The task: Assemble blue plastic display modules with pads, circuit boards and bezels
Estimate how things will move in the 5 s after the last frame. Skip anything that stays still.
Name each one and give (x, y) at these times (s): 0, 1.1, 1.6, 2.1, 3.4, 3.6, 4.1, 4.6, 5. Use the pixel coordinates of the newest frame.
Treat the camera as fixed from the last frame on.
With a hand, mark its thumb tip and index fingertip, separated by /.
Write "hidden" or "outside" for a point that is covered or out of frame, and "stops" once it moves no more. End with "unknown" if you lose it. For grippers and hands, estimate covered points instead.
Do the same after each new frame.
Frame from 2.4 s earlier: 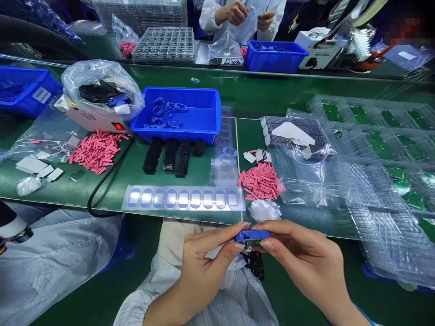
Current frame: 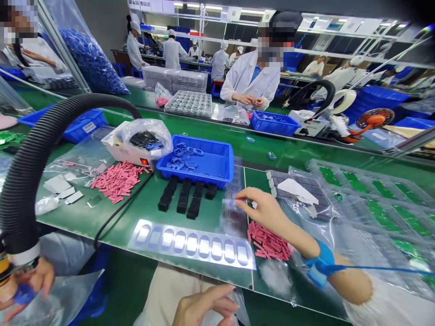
dark glass display panel: hidden (219, 194) outside (255, 321) outside (246, 291) (244, 284) (276, 322) (269, 322)
clear protective film: hidden hidden hidden hidden hidden outside (267, 269) hidden hidden
right hand: (237, 198)/(237, 198) (218, 195)/(222, 199) outside (269, 305)/(264, 313) (277, 313)/(274, 325) outside (279, 282)/(271, 271) outside/(266, 303) (285, 310)/(288, 322)

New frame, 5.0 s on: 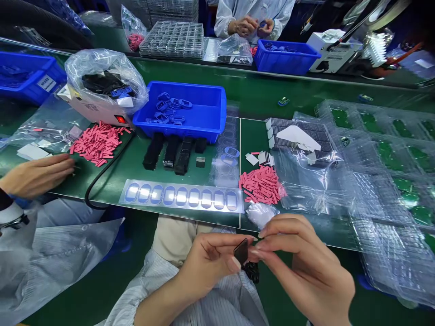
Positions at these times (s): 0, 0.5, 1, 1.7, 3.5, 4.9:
dark glass display panel: (241, 252) (243, 251) (246, 252) (228, 224) hidden (224, 224)
blue plastic module housing: hidden hidden hidden hidden (174, 110) (224, 224)
clear protective film: hidden hidden (249, 246) (265, 218) hidden hidden
left hand: (243, 264)/(255, 241) (249, 269)/(254, 239) (254, 271)/(253, 239) (233, 231)/(232, 214) (181, 108)/(178, 110) (226, 243)/(217, 208)
right hand: (259, 242)/(259, 251) (258, 238)/(253, 245) (256, 239)/(255, 248) (271, 222)/(273, 227) unknown

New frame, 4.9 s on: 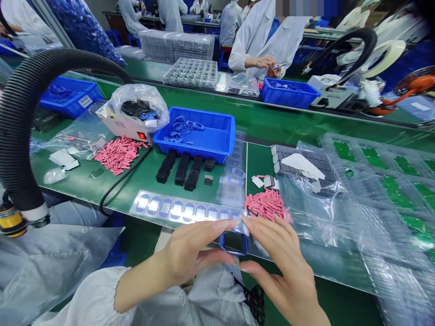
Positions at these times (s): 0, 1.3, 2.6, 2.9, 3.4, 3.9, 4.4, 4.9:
dark glass display panel: (234, 242) (213, 244) (225, 283) (224, 282) (224, 273) (226, 272) (218, 277) (143, 284)
blue plastic module housing: (234, 242) (213, 244) (226, 284) (224, 284) (224, 275) (227, 274) (218, 279) (143, 286)
white rectangular pad: hidden (254, 185) (233, 251) (233, 256) (238, 249) (237, 252) (235, 256) (178, 260)
left hand: (234, 262)/(234, 224) (206, 245)/(215, 230) (211, 270)/(236, 271) (211, 268)/(234, 272) (207, 256)/(230, 262) (214, 256)/(231, 262) (206, 260)/(228, 268) (126, 275)/(156, 276)
right hand: (240, 259)/(241, 227) (253, 182)/(256, 184) (233, 260)/(218, 241) (234, 265)/(222, 243) (245, 264)/(244, 259) (287, 250)/(285, 248) (253, 265)/(245, 269) (189, 260)/(173, 248)

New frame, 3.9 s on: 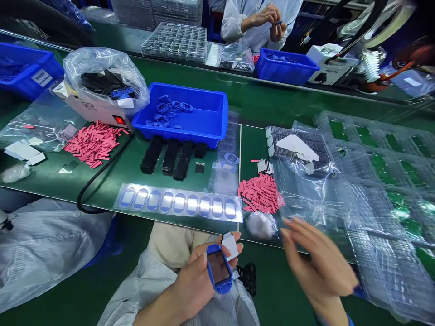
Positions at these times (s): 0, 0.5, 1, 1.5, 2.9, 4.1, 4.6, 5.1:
dark glass display panel: (219, 267) (210, 277) (124, 295) outside (46, 257) (203, 263) hidden hidden
blue plastic module housing: (220, 269) (210, 280) (124, 297) outside (46, 257) (203, 263) (201, 263) (201, 247)
white rectangular pad: (230, 246) (228, 251) (170, 260) (30, 242) outside (249, 245) (212, 265) (201, 247)
left hand: (206, 252)/(224, 254) (195, 262)/(220, 265) (102, 288)/(140, 282) outside/(9, 325) (43, 258)/(54, 240) (190, 275)/(199, 241) (194, 277)/(200, 241) (191, 250)/(202, 229)
right hand: (280, 235)/(279, 234) (247, 257)/(238, 260) (178, 261)/(161, 246) (31, 243)/(21, 247) outside (263, 250)/(241, 238) (223, 281)/(219, 267) (216, 273)/(205, 249)

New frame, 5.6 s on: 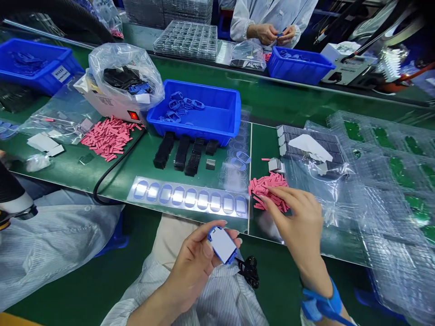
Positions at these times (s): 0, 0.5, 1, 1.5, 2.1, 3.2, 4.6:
blue plastic module housing: (224, 245) (222, 251) (228, 253) (229, 254) (231, 255) (230, 249) (249, 241)
white rectangular pad: (223, 244) (222, 250) (228, 251) (228, 252) (230, 252) (230, 249) hidden
pink connector strip: hidden (267, 192) (254, 263) (243, 268) (233, 271) (245, 254) hidden
left hand: (211, 240)/(223, 224) (211, 245)/(224, 226) (216, 240)/(230, 229) (219, 243)/(234, 235) (219, 240)/(236, 237) (223, 259)/(225, 228) (246, 232)/(254, 234)
right hand: (262, 199)/(266, 195) (267, 200)/(266, 199) (260, 257)/(253, 261) (259, 259)/(246, 263) (247, 269)/(235, 268) (236, 265)/(243, 235) (239, 255)/(249, 225)

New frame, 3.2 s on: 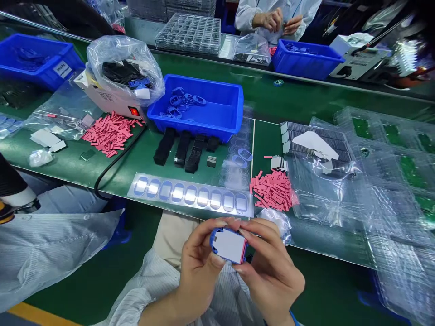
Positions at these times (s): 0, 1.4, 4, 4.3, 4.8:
dark glass display panel: hidden (249, 237) hidden (224, 230) (249, 224)
blue plastic module housing: (228, 245) (248, 238) (202, 290) (224, 229) (249, 223)
blue oval bezel: (245, 155) hidden (234, 182) (240, 222) (274, 172)
clear bezel carrier sheet: (236, 172) (236, 172) (235, 185) (235, 171) (235, 171)
left hand: (221, 255)/(223, 225) (246, 229)/(254, 231) (195, 296)/(207, 283) (212, 232)/(224, 218) (244, 223)/(256, 209)
right hand: (233, 262)/(241, 232) (237, 252)/(249, 222) (231, 188)/(236, 169) (233, 230)/(236, 200) (251, 228)/(242, 213)

